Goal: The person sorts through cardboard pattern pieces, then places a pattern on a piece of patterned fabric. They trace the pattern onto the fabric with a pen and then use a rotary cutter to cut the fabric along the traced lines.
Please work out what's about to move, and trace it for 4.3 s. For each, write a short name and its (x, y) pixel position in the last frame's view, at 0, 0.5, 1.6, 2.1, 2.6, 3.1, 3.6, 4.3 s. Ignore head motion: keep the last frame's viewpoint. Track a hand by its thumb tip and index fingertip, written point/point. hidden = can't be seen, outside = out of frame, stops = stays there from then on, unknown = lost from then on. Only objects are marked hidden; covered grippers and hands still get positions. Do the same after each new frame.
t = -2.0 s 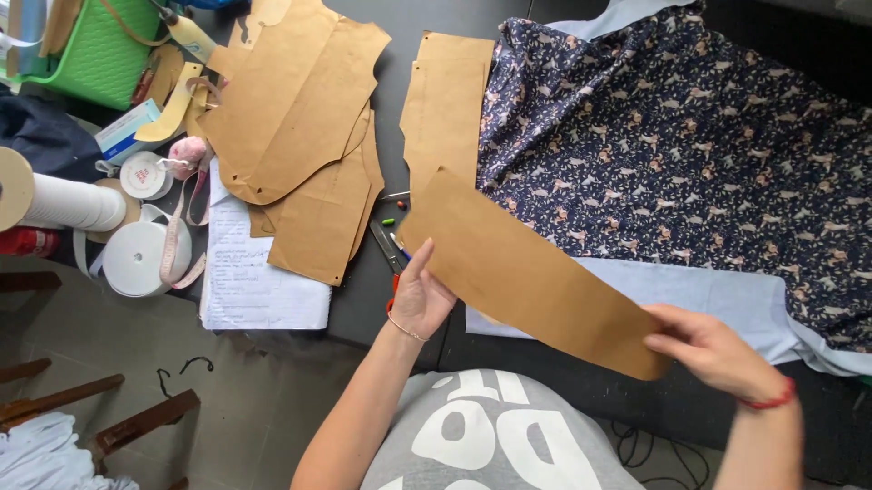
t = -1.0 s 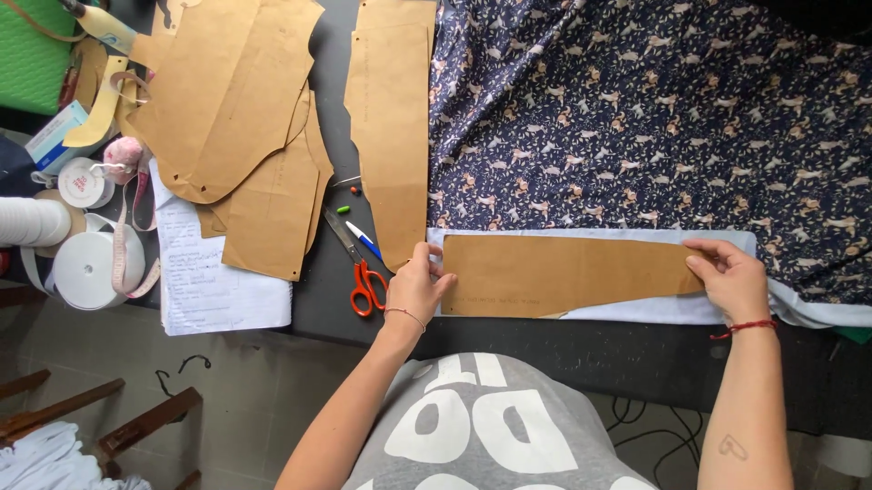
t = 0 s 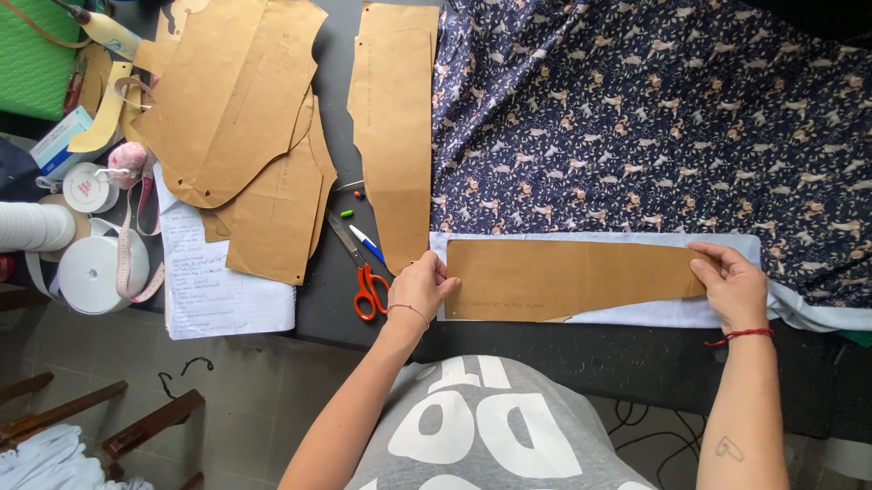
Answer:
long tapered cardboard pattern piece: (570, 279) (569, 278) (570, 278) (571, 279) (571, 215) (381, 150) (345, 78) (366, 98)
cardboard pattern piece with curved notches: (259, 102) (259, 102) (259, 102) (259, 102) (259, 102) (259, 102) (259, 102) (295, 26)
left hand: (456, 281)/(440, 281) (458, 281)/(438, 279) (459, 280)/(438, 282) (460, 281)/(438, 282) (391, 249)/(385, 258) (305, 203)/(290, 182) (294, 166)/(268, 129) (260, 170)/(268, 149)
right hand: (694, 264)/(693, 247) (694, 263)/(692, 247) (694, 264)/(693, 247) (695, 264)/(693, 248) (708, 258)/(726, 267) (433, 247)/(439, 226) (381, 174)/(394, 134) (417, 250)/(419, 216)

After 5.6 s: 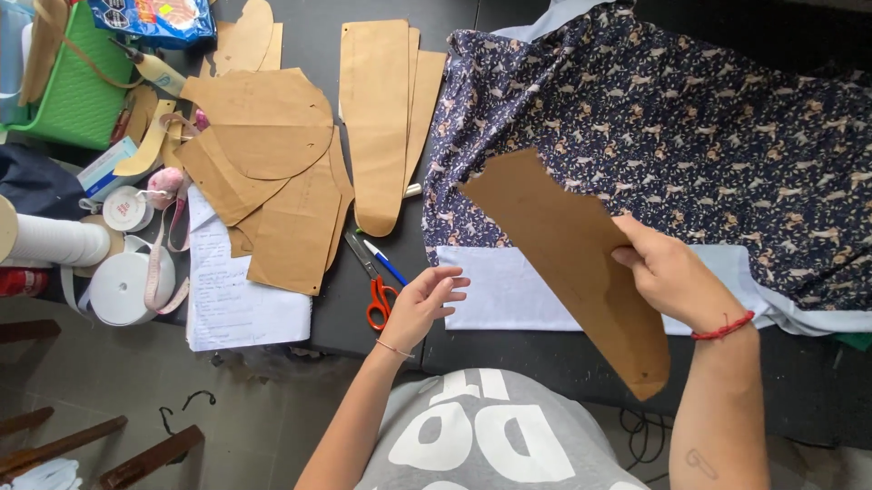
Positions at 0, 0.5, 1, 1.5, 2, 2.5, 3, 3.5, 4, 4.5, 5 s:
cardboard pattern piece with curved notches: (579, 259) (562, 295) (577, 193) (587, 190) (587, 190) (587, 190) (587, 190) (574, 193) (566, 304) (559, 309) (553, 307)
navy patterned fabric with pale blue reverse: (654, 170) (654, 170) (663, 184) (665, 187) (663, 233) (664, 188) (659, 179) (644, 184) stops
left hand: (449, 280)/(461, 274) (456, 306)/(458, 280) (452, 260)/(452, 242) (473, 267)/(466, 261) (478, 364)/(485, 356) (464, 277)/(467, 270) (463, 256)/(481, 248) (529, 319)/(532, 274) (448, 285)/(462, 271) (462, 305)/(459, 281) (455, 307)/(449, 279)
right hand: (622, 258)/(598, 234) (581, 274)/(575, 264) (619, 180)/(631, 156) (695, 265)/(698, 264) (751, 392)/(736, 392) (721, 296)/(711, 295) (707, 272)/(706, 262) (670, 224)/(690, 218) (672, 331)/(685, 324) (665, 328)/(672, 322) (659, 327)/(665, 320)

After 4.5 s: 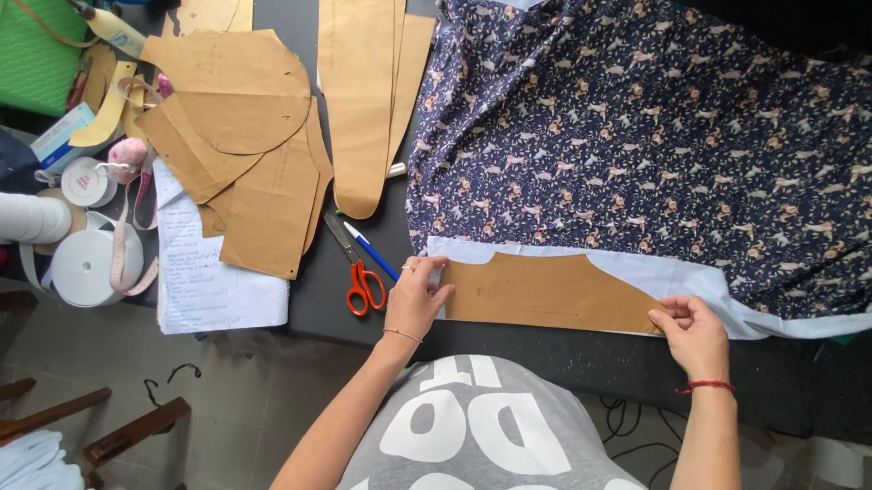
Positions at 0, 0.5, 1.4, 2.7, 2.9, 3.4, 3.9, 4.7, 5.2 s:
blue and white pen: (372, 252) (372, 252) (372, 252) (372, 252) (372, 252) (391, 256) (572, 296) (661, 281) (713, 320)
left hand: (448, 287)/(445, 263) (440, 290)/(434, 261) (439, 294)/(423, 285) (381, 272)/(373, 273) (384, 260)/(365, 264) (398, 253)/(374, 261) (572, 301)/(559, 295) (589, 318)/(606, 286) (610, 311)/(623, 297)
right hand: (653, 314)/(661, 307) (648, 313)/(654, 305) (656, 313)/(658, 308) (565, 302)/(572, 292) (544, 296)/(548, 289) (544, 309)/(546, 298) (628, 340)/(630, 313) (636, 269)/(631, 264) (687, 310)/(682, 303)

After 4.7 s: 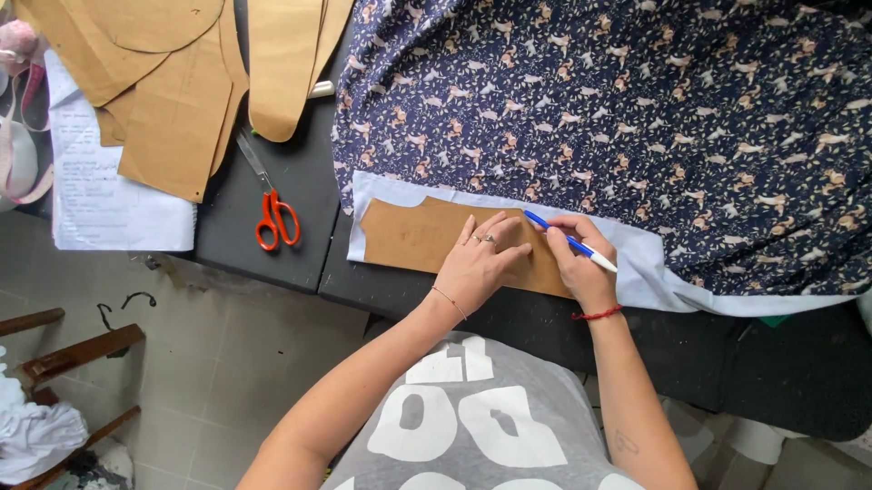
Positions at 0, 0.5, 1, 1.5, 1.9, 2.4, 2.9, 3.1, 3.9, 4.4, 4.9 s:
blue and white pen: (571, 241) (619, 288) (639, 345) (483, 193) (484, 204) (553, 208) (400, 204) (433, 207) (374, 219) (358, 185) (383, 167)
left hand: (509, 277)/(528, 245) (533, 272)/(546, 259) (546, 294)/(572, 283) (448, 257)/(442, 218) (444, 257)/(440, 219) (436, 264)/(430, 225) (418, 262)/(396, 214) (418, 264)/(396, 214) (419, 314)/(408, 249) (418, 306)/(411, 254) (417, 305)/(411, 255)
right hand: (551, 226)/(548, 221) (599, 275)/(596, 268) (618, 324)/(615, 325) (457, 195)/(456, 190) (457, 200)/(455, 197) (519, 206)/(521, 206) (386, 206)/(379, 200) (413, 207)/(407, 203) (361, 236)/(362, 233) (350, 206)/(353, 206) (362, 186)/(366, 186)

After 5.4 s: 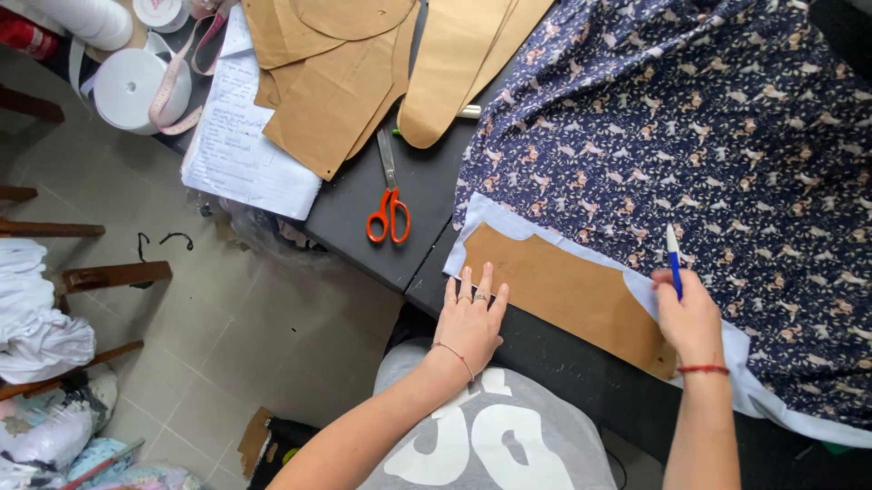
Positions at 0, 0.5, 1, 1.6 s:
cardboard pattern piece with curved notches: (570, 294) (565, 295) outside outside
blue and white pen: (674, 264) (679, 347) outside outside
left hand: (498, 339)/(504, 287) (509, 342)/(512, 288) (584, 366)/(605, 311) (637, 474)/(676, 448)
right hand: (660, 286)/(653, 281) (663, 362)/(671, 368) outside outside

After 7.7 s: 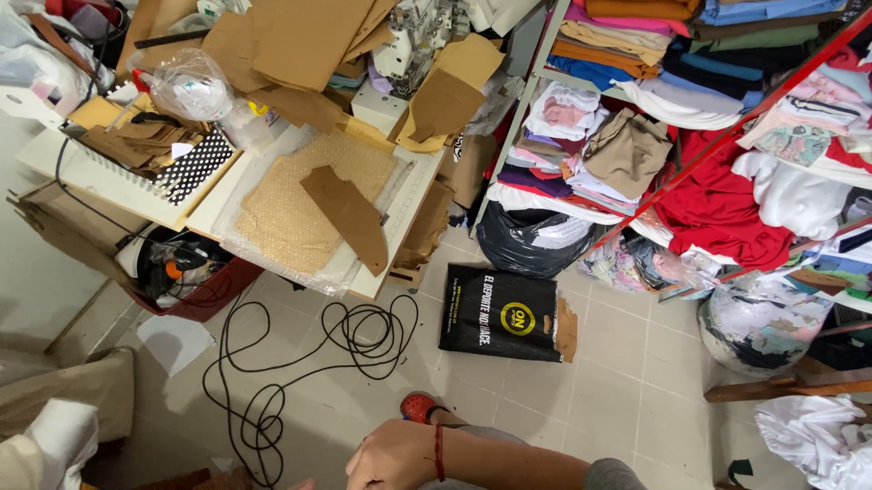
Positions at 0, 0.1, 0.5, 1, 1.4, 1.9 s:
right hand: (361, 486)/(390, 483) (360, 485)/outside outside outside outside outside

